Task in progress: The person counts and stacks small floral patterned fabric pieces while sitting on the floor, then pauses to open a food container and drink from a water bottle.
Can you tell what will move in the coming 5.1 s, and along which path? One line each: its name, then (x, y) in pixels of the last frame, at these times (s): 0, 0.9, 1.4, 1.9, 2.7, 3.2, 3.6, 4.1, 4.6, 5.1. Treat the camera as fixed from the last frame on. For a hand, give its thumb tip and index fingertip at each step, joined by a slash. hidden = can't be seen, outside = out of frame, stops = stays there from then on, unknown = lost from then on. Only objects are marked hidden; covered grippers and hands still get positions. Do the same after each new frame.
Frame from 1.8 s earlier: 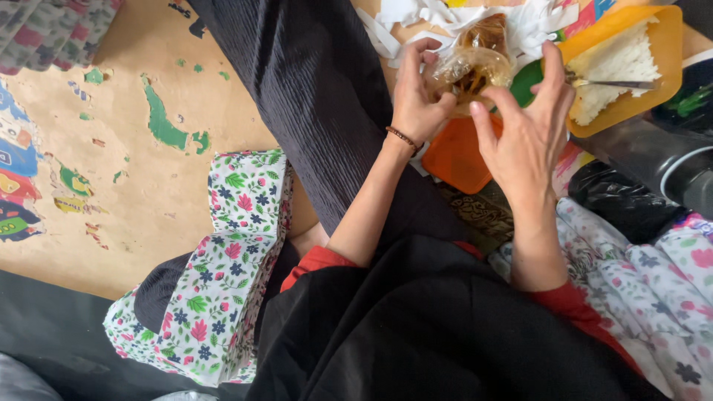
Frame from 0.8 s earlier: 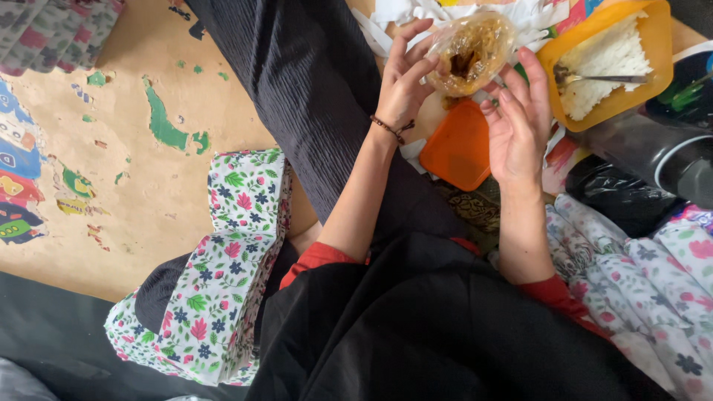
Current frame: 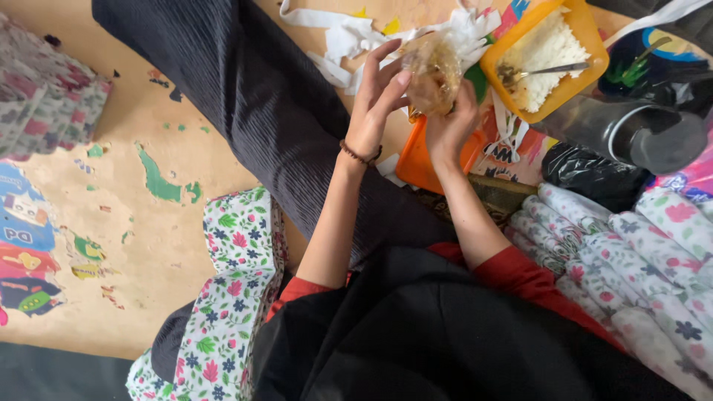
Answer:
clear plastic bag of brown food: (432, 76) outside (626, 24) (563, 44) (586, 44) hidden hidden hidden hidden hidden
orange container lid: (426, 158) (426, 158) (426, 158) (426, 158) (495, 89) (534, 54) (541, 53) (547, 62) stops
translucent grey water bottle: (602, 126) (602, 126) (602, 126) (602, 126) (602, 126) (602, 126) (602, 126) (602, 126) (602, 126) (618, 145)
dark bottle cap: (668, 141) (668, 141) (668, 141) (668, 141) (668, 141) (668, 141) (668, 141) (668, 141) (668, 141) (686, 150)
pile of white fabric strips: (407, 39) (407, 39) (407, 39) (407, 39) (407, 39) (407, 39) (407, 39) (430, 56) (416, 63) (416, 63)
left hand: (406, 82)/(402, 51) (310, 177)/(300, 149) (307, 171)/(299, 144) (312, 171)/(299, 145) (308, 179)/(297, 153) (304, 183)/(292, 156) (305, 185)/(293, 159) (309, 180)/(296, 154) (307, 180)/(296, 154) (306, 190)/(296, 161)
right hand: (436, 97)/(438, 85) outside (612, 60)/(618, 73) (530, 96)/(566, 83) (453, 156)/(497, 83) (500, 135)/(543, 38) (503, 135)/(539, 47) (417, 92)/(418, 88) (533, 187)/(626, 209) (594, 135)/(662, 156)

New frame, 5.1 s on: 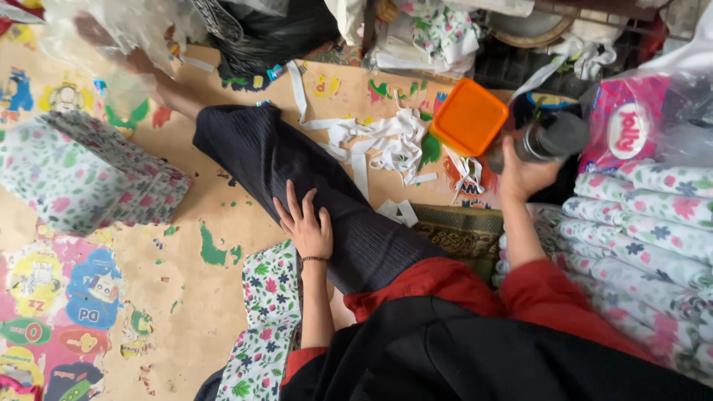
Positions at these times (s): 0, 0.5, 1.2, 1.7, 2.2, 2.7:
translucent grey water bottle: (526, 145) (390, 237) (305, 314) (318, 369) (303, 324) (285, 357)
dark bottle cap: (563, 134) (391, 204) (268, 355) outside (262, 323) outside
left hand: (324, 217)/(316, 197) (333, 375)/(282, 256) (312, 397)/(227, 394) outside outside outside
right hand: (508, 142)/(552, 142) (400, 228)/(388, 188) (303, 346)/(286, 302) outside/(287, 380) (301, 370)/(275, 321) outside/(256, 363)

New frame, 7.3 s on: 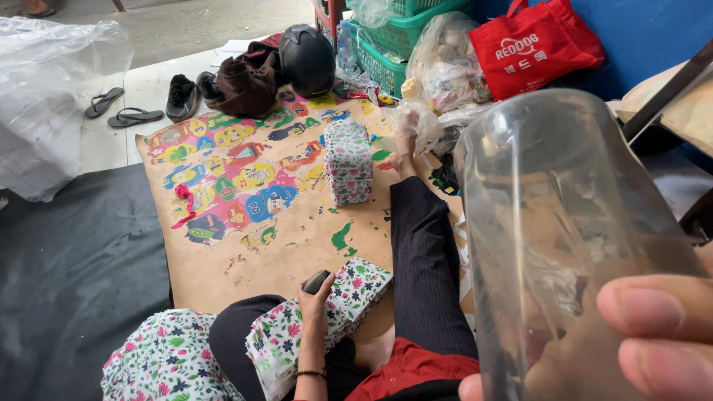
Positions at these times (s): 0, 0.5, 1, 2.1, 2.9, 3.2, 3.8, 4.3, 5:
translucent grey water bottle: hidden hidden (521, 340) (418, 351) (495, 352) (619, 387) (606, 384) stops
dark bottle cap: (316, 282) (320, 281) (346, 249) (482, 254) (524, 293) (648, 360) (638, 349) (638, 349) hidden
pile of white fabric strips: hidden hidden hidden (507, 288) (507, 288) (507, 288) (507, 288) (494, 278) (468, 290)
left hand: (333, 283)/(314, 283) (340, 282)/(320, 284) (344, 259)/(350, 248) (443, 297)/(458, 259) (462, 281)/(454, 245) (409, 275)/(403, 256) (385, 277)/(379, 262) (412, 278)/(405, 266) (375, 382)/(382, 369)

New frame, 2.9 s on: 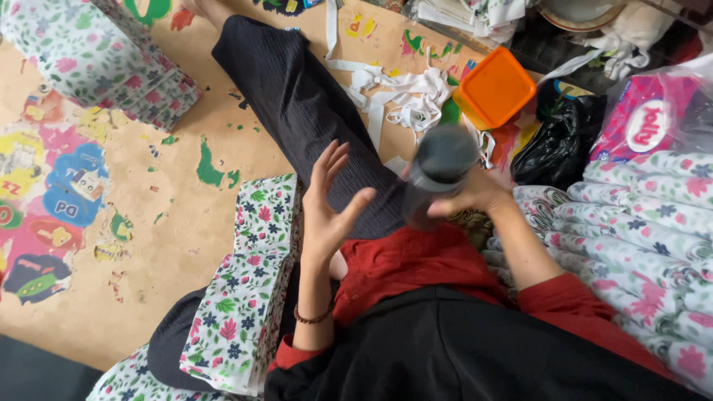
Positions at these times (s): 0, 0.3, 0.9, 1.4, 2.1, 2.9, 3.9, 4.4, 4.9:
translucent grey water bottle: (432, 189) (538, 136) (522, 133) stops
dark bottle cap: (448, 153) (575, 123) (563, 113) (563, 113) hidden hidden hidden hidden hidden
long thin stack of floral fabric pieces: (247, 278) (247, 278) (247, 278) (247, 278) (247, 278) (233, 299) (238, 292) stops
pile of white fabric strips: (414, 98) (414, 98) (414, 98) (397, 98) (382, 140) stops
left hand: (375, 202)/(337, 151) (308, 213)/(285, 187) (283, 219)/(264, 201) (314, 194)/(297, 179) (345, 328)/(344, 301) outside/(228, 400) (241, 397)/(243, 397) outside/(239, 399) outside/(239, 393)
right hand: (421, 224)/(418, 169) (509, 132)/(548, 126) (450, 155)/(475, 146) (385, 114)/(384, 112) (325, 201)/(311, 160) (235, 369)/(227, 370) (229, 394)/(224, 399) (222, 388)/(215, 391) (232, 390)/(227, 392)

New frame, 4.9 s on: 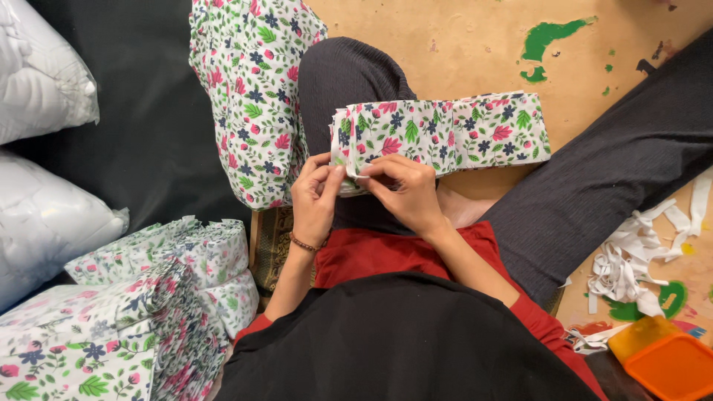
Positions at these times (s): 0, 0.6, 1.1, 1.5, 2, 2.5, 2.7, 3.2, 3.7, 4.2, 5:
left hand: (341, 175)/(349, 181) (342, 177)/(350, 183) (350, 181)/(351, 182) (339, 181)/(332, 166) (340, 178)/(341, 175) (343, 186)/(343, 182) (347, 186)/(344, 181) (350, 190)/(345, 183) (356, 193)/(347, 181) (355, 187)/(346, 181) (349, 185)/(345, 182)

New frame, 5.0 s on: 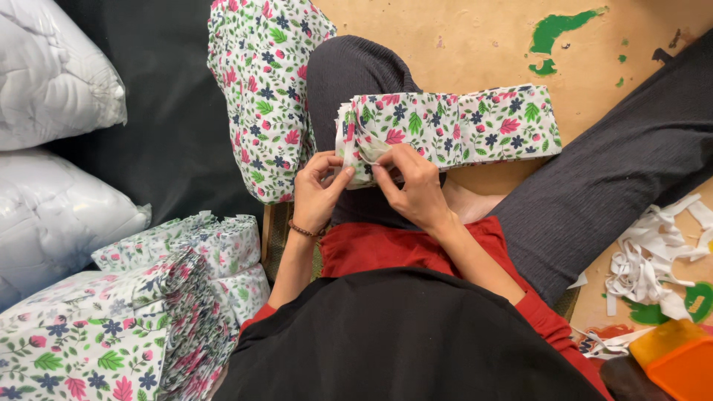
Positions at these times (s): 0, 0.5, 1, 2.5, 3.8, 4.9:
right hand: (375, 172)/(376, 171) (362, 184)/(365, 174) (369, 184)/(366, 176) (380, 176)/(374, 174) (382, 165)/(390, 172) (364, 185)/(368, 169)

